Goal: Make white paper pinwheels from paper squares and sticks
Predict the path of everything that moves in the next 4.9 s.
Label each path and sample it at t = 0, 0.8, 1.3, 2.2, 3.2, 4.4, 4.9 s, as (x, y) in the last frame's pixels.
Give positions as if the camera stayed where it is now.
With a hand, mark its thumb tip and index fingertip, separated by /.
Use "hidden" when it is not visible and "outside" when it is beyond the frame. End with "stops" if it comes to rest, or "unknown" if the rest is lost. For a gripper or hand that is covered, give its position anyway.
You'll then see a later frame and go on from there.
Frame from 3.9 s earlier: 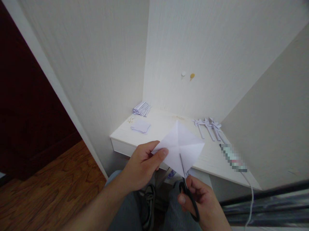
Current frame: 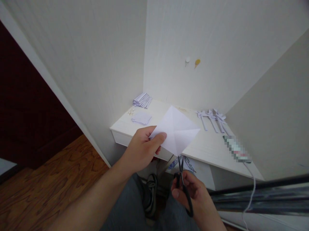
creased white paper square: (174, 131) (176, 137) (176, 137) (177, 136) (181, 142) stops
left hand: (165, 134)/(161, 145) (166, 139)/(161, 152) (170, 143)/(166, 149) (173, 146)/(169, 151) (177, 152)/(171, 157) stops
right hand: (169, 192)/(175, 189) (168, 194)/(179, 192) (170, 193)/(181, 194) (169, 190)/(182, 193) (170, 188)/(181, 190) (170, 182)/(184, 188) (171, 181)/(185, 189)

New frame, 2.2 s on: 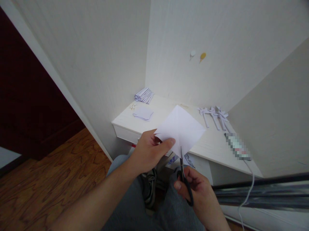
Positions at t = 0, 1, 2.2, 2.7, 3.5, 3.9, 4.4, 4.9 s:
creased white paper square: (180, 131) (184, 136) (185, 137) (185, 138) (185, 137) (180, 134) (176, 152) (176, 148)
black-handled scissors: (182, 171) (184, 172) (185, 169) (185, 169) (186, 168) (181, 172) (213, 150) (199, 146)
left hand: (176, 140)/(171, 146) (180, 147)/(173, 151) (181, 147)/(175, 151) (180, 146)/(173, 152) (181, 146)/(175, 151) (178, 144)/(170, 150) (172, 155)/(169, 154) (169, 143)/(169, 143)
right hand: (170, 183)/(183, 186) (172, 180)/(182, 183) (172, 175)/(185, 181) (173, 174)/(186, 182) (173, 174)/(185, 182) (169, 190)/(179, 186) (195, 154)/(196, 151) (183, 149)/(183, 147)

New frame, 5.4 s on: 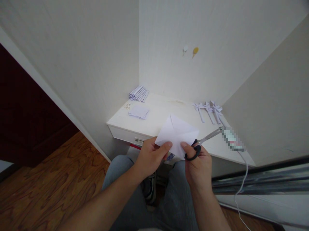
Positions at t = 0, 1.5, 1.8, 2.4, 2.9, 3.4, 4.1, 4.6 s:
creased white paper square: (176, 135) (167, 123) (168, 124) (169, 125) (168, 125) (168, 126) (172, 131) (173, 132)
black-handled scissors: (198, 144) (173, 162) (173, 161) (175, 164) (176, 164) stops
left hand: (175, 144)/(168, 153) (164, 135)/(159, 148) (165, 136)/(160, 148) (165, 135)/(159, 148) (166, 136)/(159, 149) (166, 136)/(161, 148) (169, 142)/(164, 153) (170, 143)/(164, 153)
right hand: (182, 142)/(183, 143) (163, 174)/(167, 178) (164, 173)/(168, 178) (164, 176)/(177, 183) (165, 173)/(181, 183) (164, 175)/(180, 183) (165, 173)/(178, 181) (166, 172)/(178, 181)

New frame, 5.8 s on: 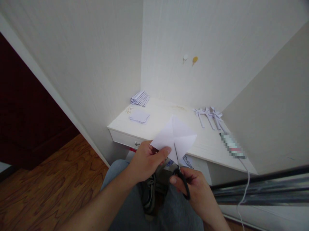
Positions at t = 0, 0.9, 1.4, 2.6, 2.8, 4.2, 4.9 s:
creased white paper square: (174, 138) (175, 138) (175, 138) (161, 132) (161, 143) (172, 130) (169, 129)
black-handled scissors: (179, 169) (179, 168) (179, 167) (194, 176) (217, 146) (194, 147) (172, 165)
left hand: (171, 149)/(165, 159) (172, 150)/(165, 159) (173, 149)/(166, 159) (157, 143)/(150, 149) (157, 148)/(155, 148) (167, 141)/(164, 153) (164, 140)/(160, 153)
right hand: (167, 176)/(183, 187) (167, 178)/(182, 187) (166, 177)/(182, 186) (180, 183)/(185, 184) (191, 155)/(193, 151) (182, 152)/(180, 157) (162, 178)/(169, 183)

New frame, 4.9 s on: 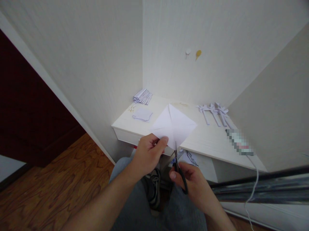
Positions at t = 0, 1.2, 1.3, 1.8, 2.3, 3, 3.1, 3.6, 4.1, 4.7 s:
creased white paper square: (173, 126) (174, 127) (173, 127) (175, 127) (175, 126) (173, 129) (176, 130) (176, 130) (174, 130) (176, 132)
black-handled scissors: (177, 162) (179, 164) (179, 164) stops
left hand: (168, 137)/(164, 150) (171, 141)/(166, 150) (172, 141)/(167, 152) (172, 141)/(166, 154) (173, 141)/(166, 154) (173, 143)/(167, 157) (173, 144)/(168, 157) (176, 143)/(169, 156) (172, 144)/(166, 158) (175, 145)/(168, 158)
right hand: (166, 175)/(174, 180) (168, 175)/(178, 181) (168, 176)/(178, 181) (169, 175)/(182, 182) (170, 174)/(186, 184) (170, 174)/(184, 184) (170, 174)/(184, 185) (171, 171)/(186, 182) stops

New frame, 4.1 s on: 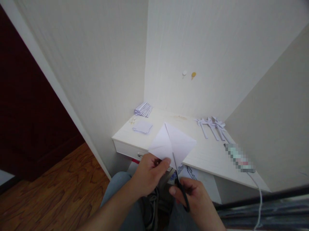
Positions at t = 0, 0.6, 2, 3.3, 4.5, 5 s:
creased white paper square: (171, 146) (174, 147) (176, 147) (176, 147) (169, 142) (175, 151)
black-handled scissors: (178, 180) (179, 182) (181, 181) (180, 181) (180, 180) (219, 149)
left hand: (170, 159)/(164, 174) (172, 161)/(166, 174) (174, 162)/(168, 173) (173, 163)/(169, 174) (169, 158)/(163, 171) (170, 164)/(171, 171)
right hand: (167, 188)/(182, 198) (169, 188)/(183, 200) (170, 189)/(184, 200) (167, 189)/(182, 199) (169, 188)/(181, 198) (197, 153)/(198, 150)

